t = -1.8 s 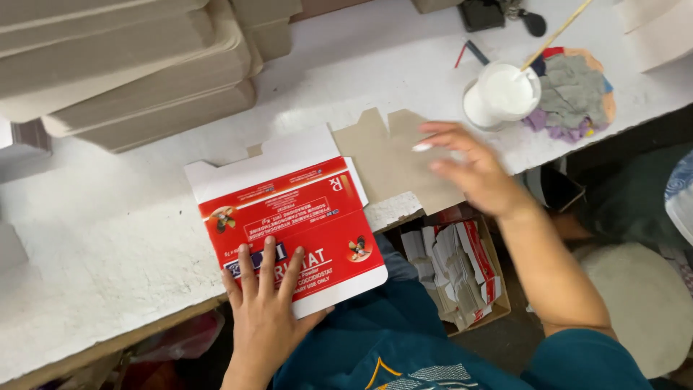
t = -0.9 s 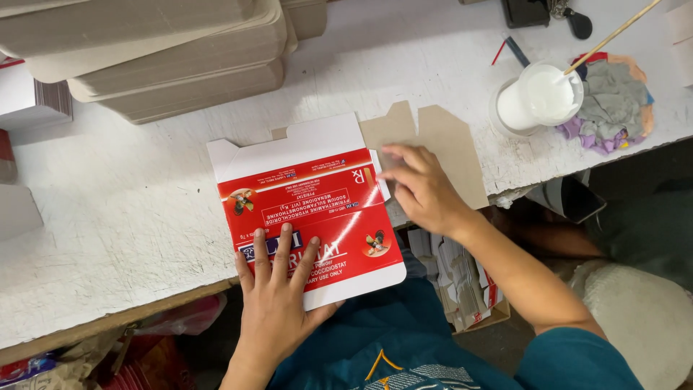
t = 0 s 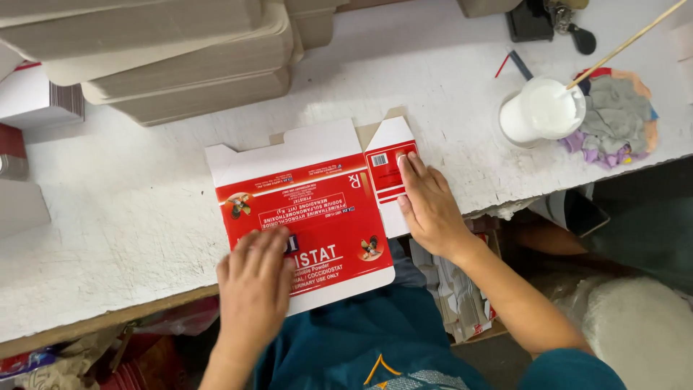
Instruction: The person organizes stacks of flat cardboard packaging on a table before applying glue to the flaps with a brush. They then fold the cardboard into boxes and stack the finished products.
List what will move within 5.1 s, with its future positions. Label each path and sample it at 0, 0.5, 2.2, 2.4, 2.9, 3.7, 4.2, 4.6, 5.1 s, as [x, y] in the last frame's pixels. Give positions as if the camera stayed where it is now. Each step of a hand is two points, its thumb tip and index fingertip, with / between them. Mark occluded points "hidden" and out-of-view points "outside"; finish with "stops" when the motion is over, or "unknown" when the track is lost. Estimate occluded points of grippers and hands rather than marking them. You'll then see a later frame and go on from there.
red and white Pyristat carton: hidden hidden outside [323, 113] [324, 216] [322, 222] stops
left hand: [294, 267]/[282, 229] [289, 258]/[256, 220] outside [277, 132]/[221, 56] [286, 241]/[265, 207] [299, 253]/[272, 214] [333, 319]/[310, 252] stops
right hand: [398, 196]/[404, 155] [399, 198]/[399, 157] [398, 202]/[457, 141] [402, 196]/[481, 164] [404, 213]/[410, 162] [404, 196]/[396, 157] [400, 191]/[380, 164] [398, 188]/[376, 168] [413, 216]/[386, 202]

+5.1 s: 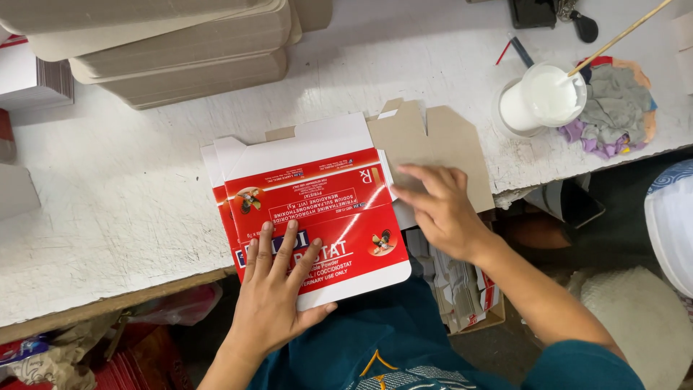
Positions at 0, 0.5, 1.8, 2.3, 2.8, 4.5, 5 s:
red and white Pyristat carton: [324, 210] [315, 209] [298, 216] [303, 217] [301, 216] [314, 231] [314, 231]
left hand: [339, 306]/[317, 243] [317, 304]/[316, 238] [285, 259]/[245, 214] [287, 255]/[247, 211] [352, 173]/[339, 139] unknown
right hand: [418, 206]/[391, 192] [448, 170]/[459, 117] [383, 192]/[394, 145] [381, 190]/[391, 145] [383, 191]/[392, 144] [385, 197]/[402, 144] [389, 196]/[468, 149]

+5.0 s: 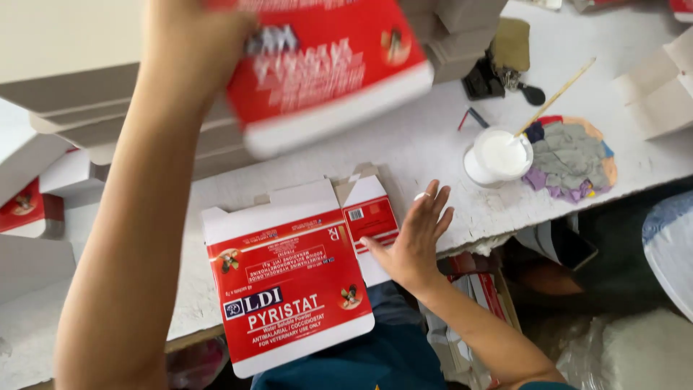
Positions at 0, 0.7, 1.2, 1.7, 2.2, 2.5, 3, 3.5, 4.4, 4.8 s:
red and white Pyristat carton: [323, 63] [301, 260] [299, 260] [303, 260] [309, 259] [311, 260] [307, 260] [305, 262] [299, 258] [297, 259]
left hand: [242, 53]/[225, 15] [268, 284]/[244, 247] [277, 290]/[245, 250] [284, 300]/[265, 266] [310, 354]/[290, 281] [311, 352]/[284, 285] [310, 346]/[282, 287] [311, 350]/[283, 290] stops
right hand: [363, 240]/[418, 194] [370, 255]/[377, 196] [369, 259]/[380, 199] [473, 178]/[498, 145] [474, 171]/[495, 153] [476, 171]/[499, 147] [403, 215]/[390, 202] [367, 217]/[354, 209] [421, 216]/[431, 173] [368, 237]/[370, 198]

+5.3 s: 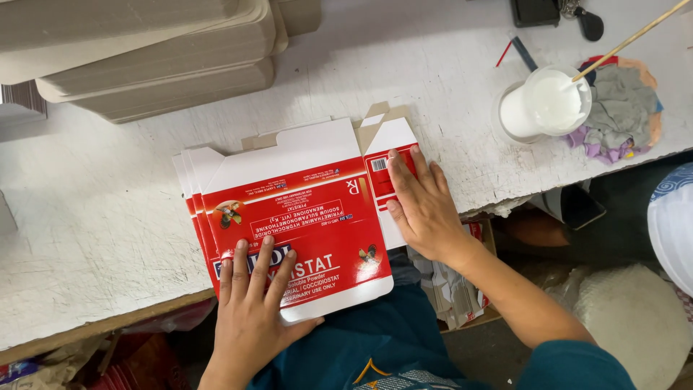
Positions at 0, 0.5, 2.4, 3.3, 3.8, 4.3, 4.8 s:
red and white Pyristat carton: [309, 217] [304, 228] [313, 241] hidden hidden hidden hidden
red and white Pyristat carton: hidden hidden [342, 19] [321, 225] [315, 226] [314, 226] [314, 220]
left hand: [322, 322]/[293, 254] [354, 211]/[325, 184] outside [292, 263]/[253, 214] [292, 270]/[239, 190] [320, 331]/[303, 253] [319, 319]/[293, 258]
right hand: [388, 203]/[393, 158] [388, 203]/[390, 159] [383, 209]/[473, 166] [392, 230]/[410, 148] [493, 163]/[547, 97] [523, 130]/[552, 103] [563, 137]/[561, 115]

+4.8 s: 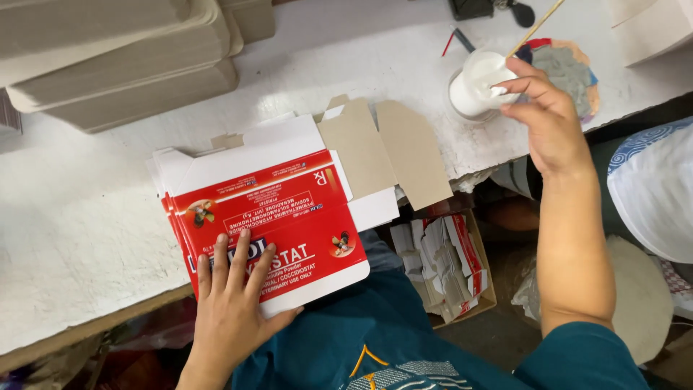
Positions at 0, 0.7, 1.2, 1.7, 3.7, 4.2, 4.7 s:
red and white Pyristat carton: [287, 214] [285, 223] [286, 219] [270, 225] [277, 234] stops
left hand: [299, 307]/[268, 250] [301, 315]/[267, 252] [302, 313]/[268, 253] [246, 261]/[205, 224] unknown
right hand: [503, 112]/[499, 93] [353, 171]/[340, 167] [374, 204]/[355, 203] [399, 164]/[403, 118] [352, 191]/[356, 146] [356, 190]/[361, 142] [364, 202]/[422, 138]

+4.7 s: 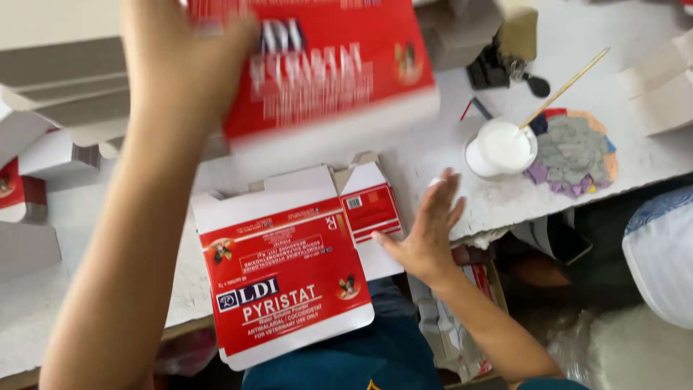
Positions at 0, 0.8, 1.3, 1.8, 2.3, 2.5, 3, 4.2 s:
red and white Pyristat carton: [323, 74] [307, 249] [304, 249] [308, 251] [308, 247] [305, 250] [299, 252] [300, 258]
left hand: [244, 21]/outside [272, 284]/[238, 248] [271, 286]/[238, 248] [273, 287]/[240, 248] [275, 284]/[240, 247] [271, 286]/[236, 248] [272, 287]/[232, 250] [35, 26]/outside
right hand: [374, 238]/[428, 184] [373, 247]/[380, 185] [371, 213]/[356, 198] [373, 202]/[358, 197] [390, 249]/[371, 240] [428, 208]/[433, 171] [370, 221]/[377, 181] [367, 228]/[379, 175]

